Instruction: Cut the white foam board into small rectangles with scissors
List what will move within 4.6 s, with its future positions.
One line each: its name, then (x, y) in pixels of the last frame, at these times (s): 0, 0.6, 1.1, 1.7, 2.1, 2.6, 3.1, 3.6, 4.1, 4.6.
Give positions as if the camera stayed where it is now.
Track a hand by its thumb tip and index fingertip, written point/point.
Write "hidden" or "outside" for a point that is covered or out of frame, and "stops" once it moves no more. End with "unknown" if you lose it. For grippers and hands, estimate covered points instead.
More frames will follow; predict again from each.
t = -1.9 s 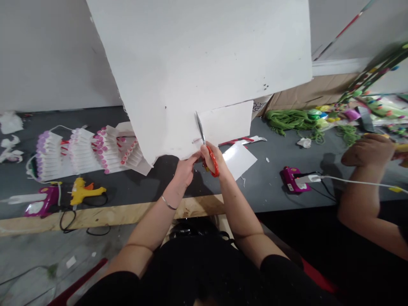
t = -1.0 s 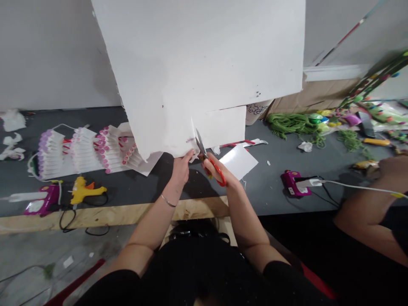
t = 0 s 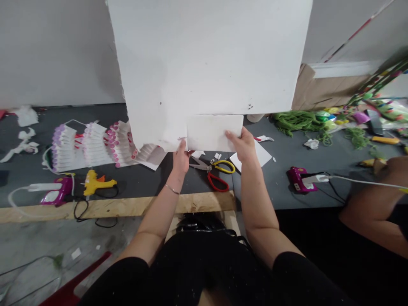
large white foam board: (207, 61) (221, 65) (228, 67) (220, 65) (209, 69) (205, 70) (212, 79) (227, 69) (239, 74) (223, 80)
white foam rectangle: (214, 133) (218, 136) (215, 139) (193, 160) (236, 156) (247, 152) (235, 154) (223, 156) (229, 154) (229, 154)
white foam rectangle: (258, 156) (258, 156) (258, 156) (258, 156) (258, 156) (258, 156) (240, 161) (228, 164) (246, 156) (246, 156)
left hand: (186, 138)/(180, 134) (185, 136)/(182, 133) (184, 135)/(181, 129) (183, 131)/(187, 132) (181, 128)/(185, 130) (182, 131)/(187, 137) (184, 135)/(189, 133) (185, 138)/(188, 134) (206, 150)/(206, 151) (119, 131)/(127, 139)
right hand: (224, 130)/(227, 128) (229, 138)/(229, 136) (230, 139)/(230, 139) (196, 168)/(198, 170) (246, 163)/(246, 161) (258, 153)/(262, 154) unknown

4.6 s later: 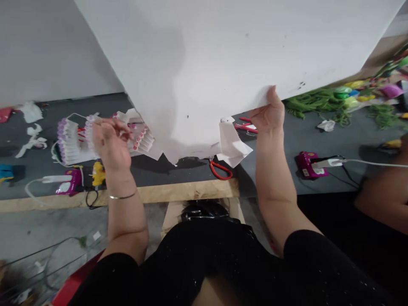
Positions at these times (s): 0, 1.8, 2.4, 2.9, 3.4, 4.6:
large white foam board: (223, 55) (98, 22) (111, 28) (106, 23) (115, 41) (104, 41)
red and yellow handled scissors: (215, 166) hidden (251, 162) (233, 150) (226, 144) (218, 141)
left hand: (110, 119)/(121, 129) (177, 112)/(169, 107) (179, 119)/(172, 112) (179, 119)/(173, 118) (181, 122)/(175, 122) (188, 122)/(182, 125)

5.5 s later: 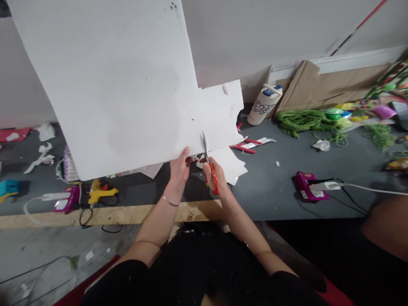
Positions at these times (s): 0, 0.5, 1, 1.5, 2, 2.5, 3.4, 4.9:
large white foam board: (121, 85) (121, 90) (123, 92) (115, 90) (120, 85) (116, 95) (124, 124) (130, 115)
red and yellow handled scissors: (208, 163) (209, 162) (209, 163) (220, 171) (217, 171) (208, 172) (203, 192) (221, 199)
left hand: (190, 147)/(185, 148) (190, 148)/(187, 150) (189, 149)/(186, 150) (181, 145)/(175, 138) (185, 152)/(179, 144) (187, 162)/(184, 163) (185, 176)/(182, 173) (187, 175)/(181, 168)
right hand: (198, 163)/(197, 164) (202, 158)/(197, 165) (203, 162)/(199, 168) (218, 170)/(211, 178) (207, 164)/(209, 177) (201, 166)/(202, 180) (196, 188)/(201, 196) (211, 191)/(208, 202)

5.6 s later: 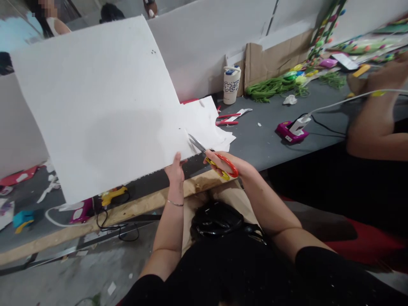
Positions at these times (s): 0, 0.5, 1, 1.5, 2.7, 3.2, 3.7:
large white foam board: (102, 106) (117, 102) (100, 110) (103, 101) (113, 114) (109, 106) (105, 98)
red and yellow handled scissors: (211, 156) (215, 160) (215, 166) (217, 163) (217, 156) (212, 146) (210, 138)
left hand: (179, 152)/(170, 147) (176, 149)/(170, 145) (175, 150)/(166, 142) (175, 151)/(165, 143) (197, 148)/(186, 144) unknown
right hand: (200, 151)/(204, 166) (205, 155)/(208, 170) (204, 159)/(206, 174) (209, 157)/(212, 174) (206, 151)/(216, 153) (207, 137)/(207, 146) (203, 133)/(201, 141)

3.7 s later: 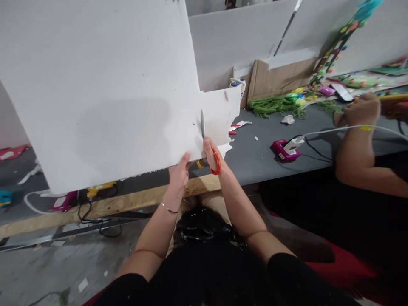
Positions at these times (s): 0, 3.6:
large white foam board: (108, 89) (118, 110)
red and yellow handled scissors: (207, 144) (200, 130)
left hand: (189, 151)/(178, 140) (181, 158)/(171, 151)
right hand: (201, 139)/(198, 146) (194, 120)/(188, 135)

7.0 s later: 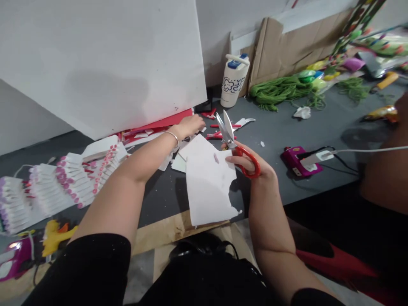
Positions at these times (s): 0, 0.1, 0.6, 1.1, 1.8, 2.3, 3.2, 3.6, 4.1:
red and yellow handled scissors: (233, 147) (236, 145) (235, 148) (233, 146) (237, 147) (225, 153) (230, 153) stops
jagged white foam offcut: (210, 181) (211, 181) (208, 184) (200, 169) (177, 150) (177, 148) (189, 156) (194, 143) (195, 141)
small white foam strip: hidden hidden (188, 113) (164, 163) stops
right hand: (223, 161)/(224, 152) (224, 160)/(223, 151) (222, 160)/(220, 149) (220, 155)/(223, 146) (224, 150)/(231, 141) (222, 162)/(223, 153) (195, 170)/(209, 170) (195, 166)/(203, 166) (198, 158)/(207, 162)

